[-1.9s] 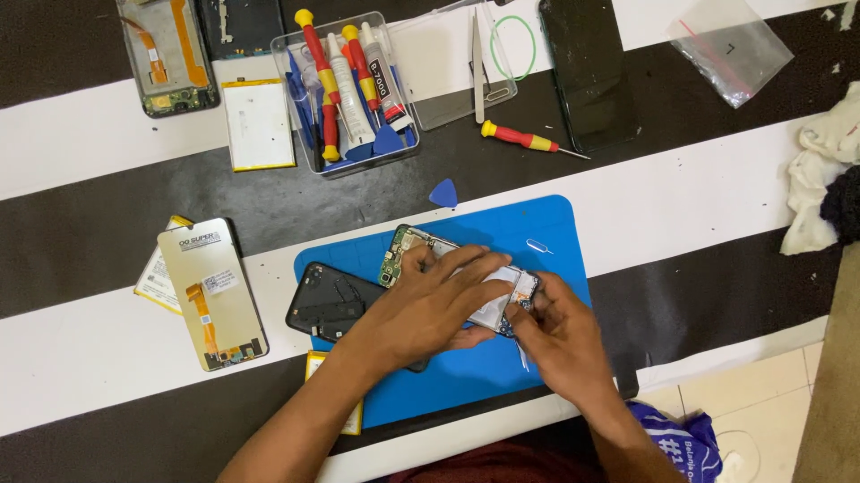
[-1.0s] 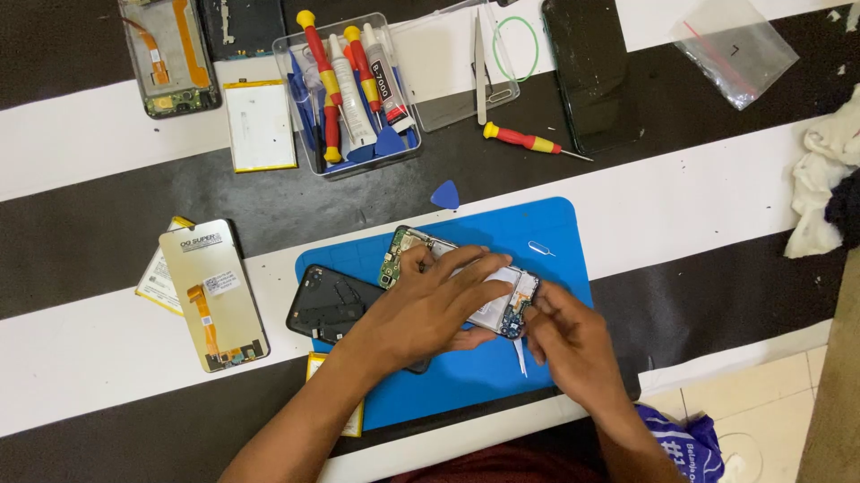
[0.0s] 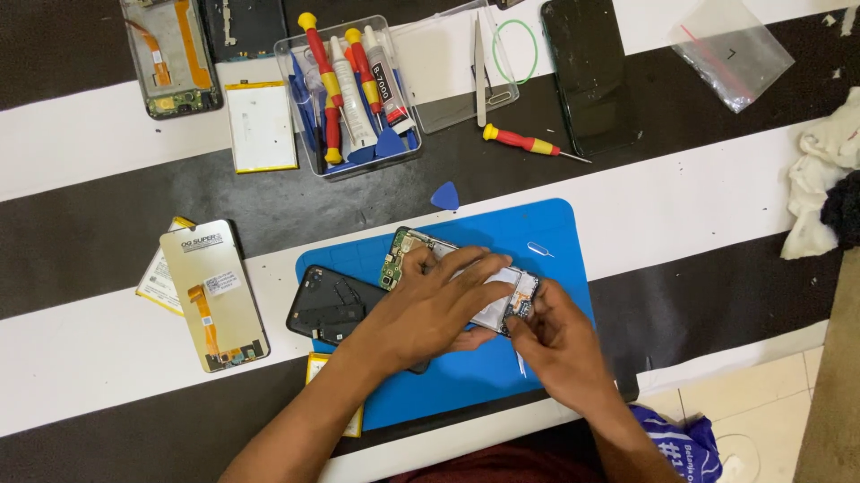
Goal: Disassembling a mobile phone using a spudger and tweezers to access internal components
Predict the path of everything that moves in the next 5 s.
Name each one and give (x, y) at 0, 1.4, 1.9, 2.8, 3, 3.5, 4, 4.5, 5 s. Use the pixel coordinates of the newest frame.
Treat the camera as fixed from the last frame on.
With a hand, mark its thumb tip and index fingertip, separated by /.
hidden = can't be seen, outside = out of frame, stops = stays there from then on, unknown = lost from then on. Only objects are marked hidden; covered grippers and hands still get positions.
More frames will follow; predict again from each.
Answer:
opened phone with exposed battery and circuit boards: (460, 283) (462, 284) (462, 283) (437, 265) stops
flat metal tweezers: (520, 358) (520, 358) (520, 358) (557, 311) (587, 295) (563, 250) (559, 249) stops
left hand: (496, 332)/(503, 289) (497, 336)/(506, 294) (496, 332)/(500, 295) (476, 309)/(490, 249) (471, 316)/(486, 247) (478, 307)/(482, 255) stops
right hand: (508, 321)/(511, 302) (516, 291)/(513, 274) (526, 292)/(512, 271) (553, 342)/(562, 343) (554, 304)/(555, 298) (545, 246)/(540, 244) (540, 248)/(535, 246) stops

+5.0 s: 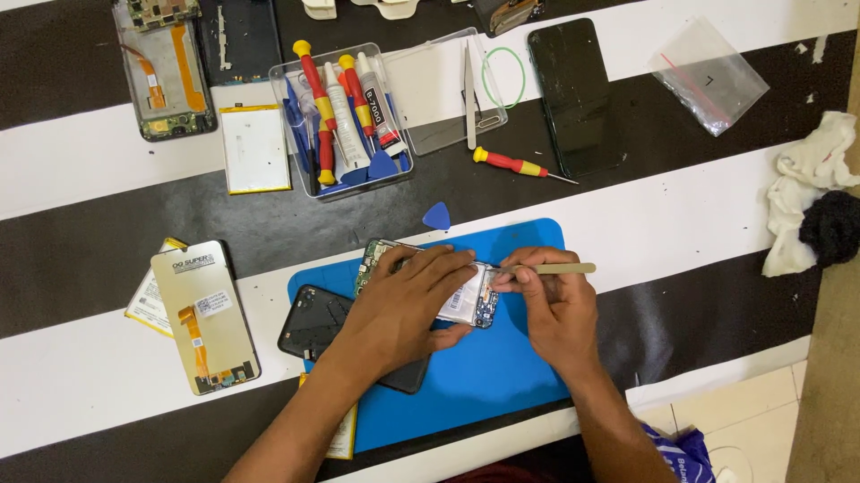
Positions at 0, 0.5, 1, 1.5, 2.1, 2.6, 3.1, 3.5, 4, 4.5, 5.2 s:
flat metal tweezers: (543, 268) (542, 272) (540, 277) (532, 285) (530, 284) (533, 281) (534, 280) (534, 279) (532, 284) (534, 282) (527, 278)
left hand: (469, 325)/(475, 270) (468, 325)/(476, 270) (467, 324)/(476, 270) (469, 323)/(476, 269) (468, 324)/(476, 268) (468, 324)/(479, 266) (471, 325)/(482, 265) (471, 326)/(482, 266) (470, 326)/(477, 267) (467, 329)/(467, 251) (465, 326)/(470, 268)

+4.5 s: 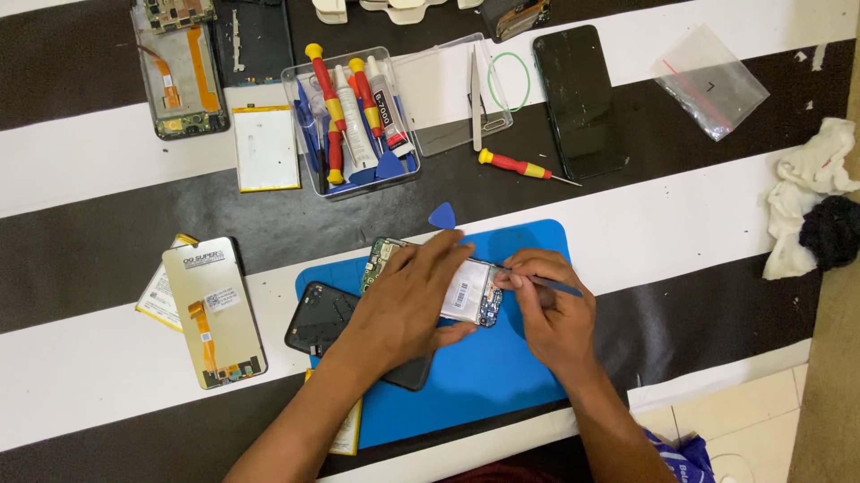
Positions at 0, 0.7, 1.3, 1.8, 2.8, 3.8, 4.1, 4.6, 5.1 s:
flat metal tweezers: (537, 279) (531, 275) (529, 275) (526, 273) (455, 255) (447, 245) (446, 246) (448, 246) (562, 301)
left hand: (470, 327)/(471, 250) (469, 325)/(475, 267) (469, 325)/(479, 260) (425, 277)/(443, 211) (402, 285)/(416, 197) (400, 259)/(401, 240) (401, 258)/(402, 242) (403, 259)/(402, 241) (444, 297)/(457, 267)
right hand: (522, 272)/(517, 271) (520, 270)/(519, 267) (512, 269)/(508, 266) (509, 266)/(505, 262) (449, 254)/(441, 253) (439, 245)/(430, 240) (438, 247)/(428, 243) (444, 248)/(435, 243) (531, 299)/(529, 290)

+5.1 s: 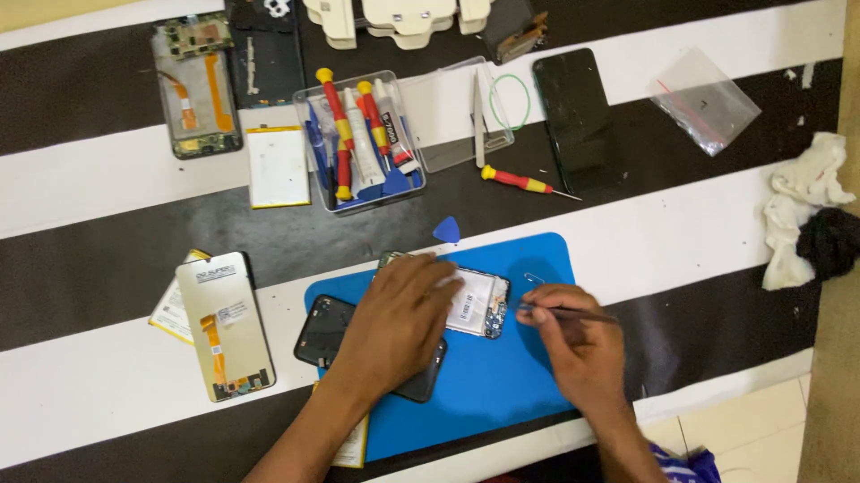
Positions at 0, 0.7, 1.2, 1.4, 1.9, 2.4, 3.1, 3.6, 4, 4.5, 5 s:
flat metal tweezers: (566, 313) (548, 309) (548, 303) (544, 302) (536, 300) (535, 304) (541, 311) (543, 278) (545, 277) (545, 278) (540, 283)
left hand: (450, 310)/(462, 281) (452, 322)/(488, 292) (459, 321)/(491, 289) (459, 320)/(490, 290) (458, 321)/(490, 289) (459, 320)/(491, 287) (458, 321)/(485, 279) stops
right hand: (536, 311)/(533, 302) (522, 297)/(521, 295) (524, 290)/(525, 287) (521, 290)/(520, 287) (515, 288)/(512, 286) (515, 289)/(511, 288) (518, 293)/(510, 289) (524, 271)/(509, 279) (525, 272)/(510, 278) (529, 273)/(510, 275) (525, 279)/(506, 276)

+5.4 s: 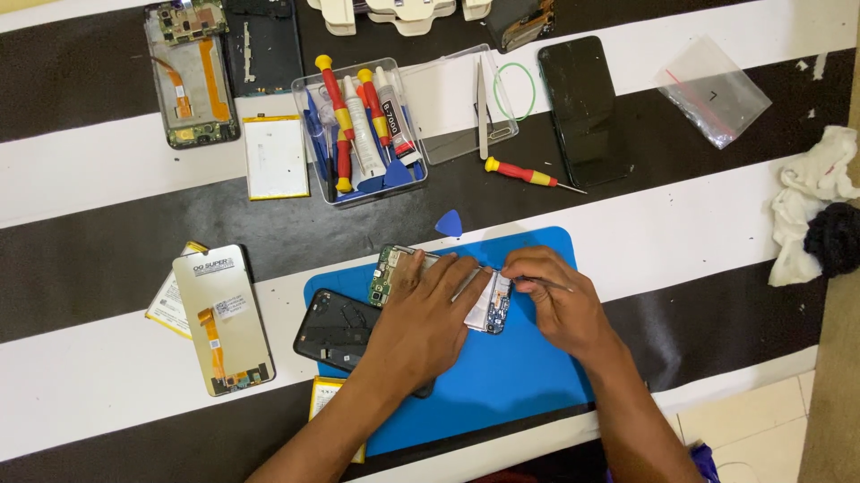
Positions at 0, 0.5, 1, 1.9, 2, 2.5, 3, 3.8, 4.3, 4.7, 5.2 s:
flat metal tweezers: (540, 280) (541, 280) (542, 286) (539, 287) (540, 289) (541, 288) (540, 289) (537, 293) (538, 293) (534, 302) (565, 283)
right hand: (524, 274)/(504, 272) (525, 274)/(508, 274) (520, 277)/(507, 281) (514, 283)/(505, 285) (514, 284)/(504, 287) (516, 282)/(506, 285) (517, 281)/(507, 283) (512, 284)/(502, 285) (513, 287)/(504, 288) (508, 292)/(498, 292) (528, 280)/(534, 287)

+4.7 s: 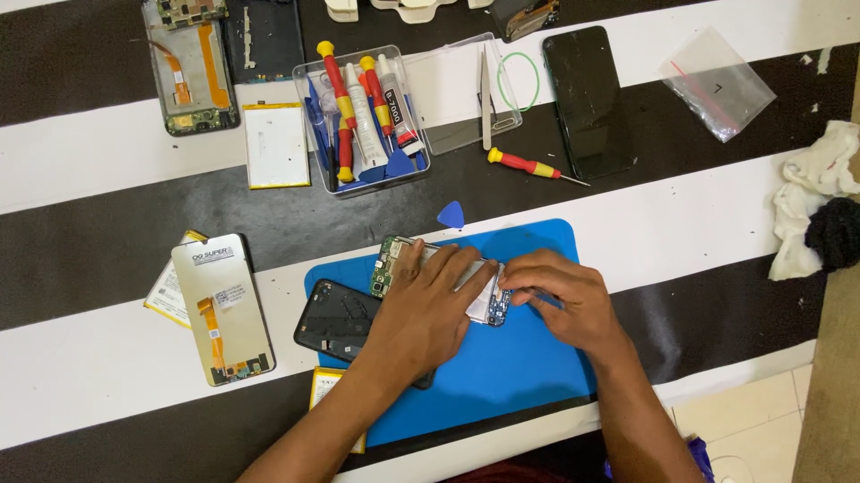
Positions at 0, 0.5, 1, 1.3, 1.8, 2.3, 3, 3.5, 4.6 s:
flat metal tweezers: (537, 294) (568, 275) (562, 269) (559, 276) (559, 281) (558, 282) stops
right hand: (511, 284)/(501, 284) (531, 272)/(537, 279) (523, 266)/(533, 273) (523, 259)/(532, 278) (522, 261)/(530, 287) (522, 261)/(531, 287) (522, 263)/(530, 287) (522, 262)/(530, 288) (526, 275)/(532, 273)

